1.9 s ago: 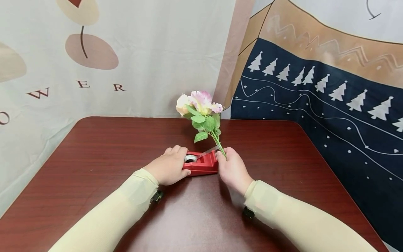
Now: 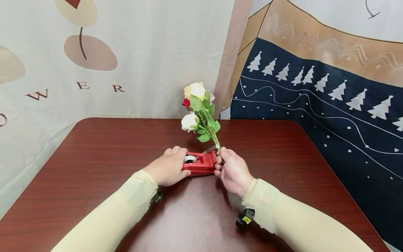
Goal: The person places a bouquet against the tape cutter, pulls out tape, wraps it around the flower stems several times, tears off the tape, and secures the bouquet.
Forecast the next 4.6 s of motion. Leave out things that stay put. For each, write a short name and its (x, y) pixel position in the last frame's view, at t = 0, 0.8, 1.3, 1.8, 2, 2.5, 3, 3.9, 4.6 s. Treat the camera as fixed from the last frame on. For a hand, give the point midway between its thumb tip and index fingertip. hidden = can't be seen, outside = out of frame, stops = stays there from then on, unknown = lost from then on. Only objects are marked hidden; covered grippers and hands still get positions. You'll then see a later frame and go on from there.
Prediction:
right hand: (215, 151) (213, 156) (211, 157) (212, 155) (212, 154) (208, 161) (214, 155) (212, 149) (209, 152)

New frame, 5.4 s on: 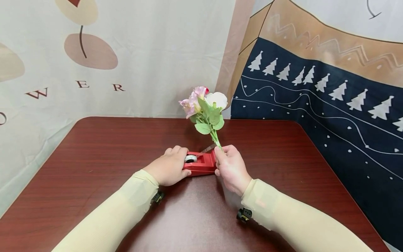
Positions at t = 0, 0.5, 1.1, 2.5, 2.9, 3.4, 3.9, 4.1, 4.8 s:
bouquet of artificial flowers: (207, 114) (210, 113) (206, 113) (202, 113) (201, 112) stops

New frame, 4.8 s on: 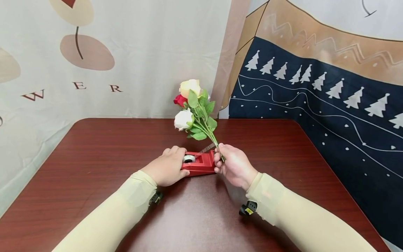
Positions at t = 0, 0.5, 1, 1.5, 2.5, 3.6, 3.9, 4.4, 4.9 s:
bouquet of artificial flowers: (196, 113) (199, 115) (199, 112) (200, 112) (198, 116) (201, 117) (199, 118) (202, 119) (206, 116)
right hand: (212, 149) (209, 152) (209, 153) (209, 150) (208, 150) (211, 151) (210, 150) (207, 154) (205, 155)

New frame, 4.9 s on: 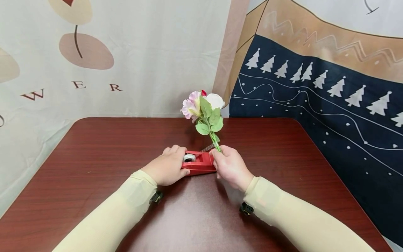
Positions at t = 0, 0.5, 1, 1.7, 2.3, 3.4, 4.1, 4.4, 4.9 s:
bouquet of artificial flowers: (206, 115) (204, 115) (204, 114) (209, 115) (204, 114) (190, 120) (189, 118) (190, 116) (193, 114)

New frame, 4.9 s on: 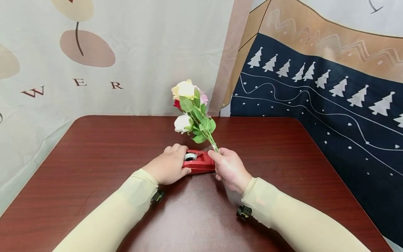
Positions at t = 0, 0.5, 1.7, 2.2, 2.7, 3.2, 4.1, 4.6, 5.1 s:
bouquet of artificial flowers: (195, 113) (191, 113) (191, 119) (186, 114) (193, 114) (193, 125) (190, 120) (195, 116) (198, 111)

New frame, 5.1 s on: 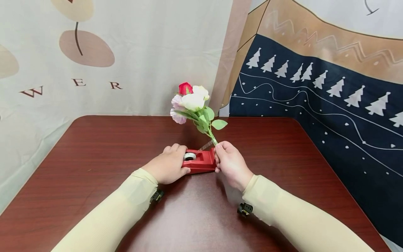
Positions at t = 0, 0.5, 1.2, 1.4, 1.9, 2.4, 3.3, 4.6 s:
bouquet of artificial flowers: (197, 111) (200, 113) (210, 111) (211, 111) (215, 113) (217, 117) (218, 123) (215, 129)
right hand: (210, 149) (211, 149) (214, 150) (215, 150) (219, 150) (221, 151) (218, 156) (216, 162)

